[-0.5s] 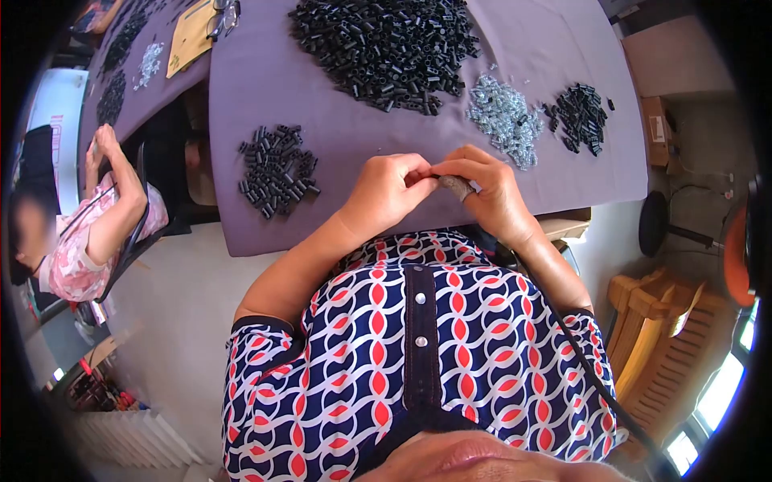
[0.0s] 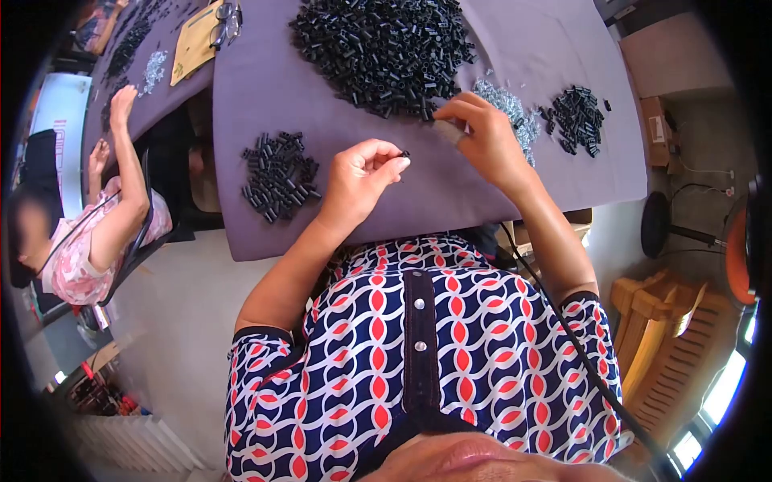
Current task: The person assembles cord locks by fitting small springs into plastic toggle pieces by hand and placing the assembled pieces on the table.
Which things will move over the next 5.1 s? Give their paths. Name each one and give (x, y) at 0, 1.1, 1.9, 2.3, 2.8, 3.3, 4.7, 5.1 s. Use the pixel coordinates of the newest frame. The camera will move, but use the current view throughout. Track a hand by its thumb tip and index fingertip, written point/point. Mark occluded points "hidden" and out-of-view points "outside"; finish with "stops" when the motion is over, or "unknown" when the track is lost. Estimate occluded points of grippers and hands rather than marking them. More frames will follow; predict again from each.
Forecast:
black plastic toggle piece: (404, 154) (402, 160) (403, 159) (403, 159) (401, 163) (401, 164) (401, 162) (381, 138)
handful of black plastic toggle pieces: hidden hidden hidden hidden hidden (400, 101) (416, 110) (425, 94)
right hand: (448, 133)/(439, 119) (459, 138)/(439, 119) (440, 124)/(429, 110) (434, 140)/(418, 120) (419, 161)/(413, 150) (411, 110)/(403, 104) (441, 110)/(425, 91) (457, 92)/(448, 71)

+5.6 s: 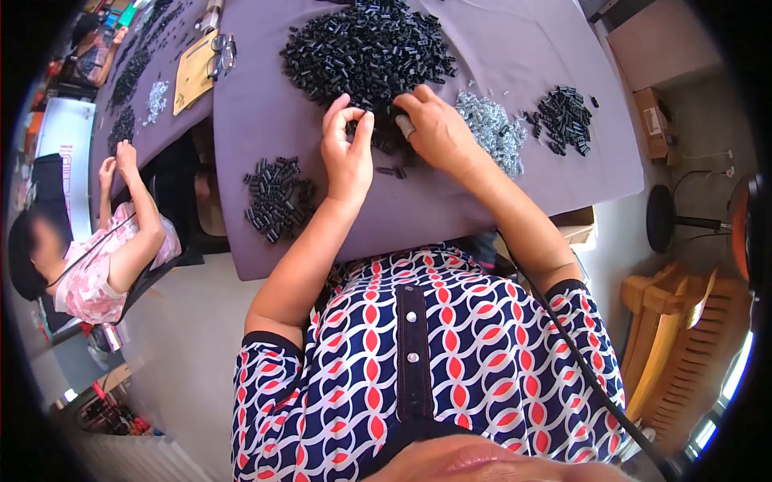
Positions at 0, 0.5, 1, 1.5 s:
black plastic toggle piece: (370, 144) (371, 132) (373, 120) (360, 148)
handful of black plastic toggle pieces: (390, 125) (393, 139) (389, 144) (379, 163)
left hand: (368, 117)/(364, 118) (356, 113)/(351, 110) (370, 128)/(368, 122) (357, 157)/(358, 149)
right hand: (401, 126)/(400, 111) (444, 79)/(441, 71) (408, 132)/(390, 111) (404, 175)/(379, 147)

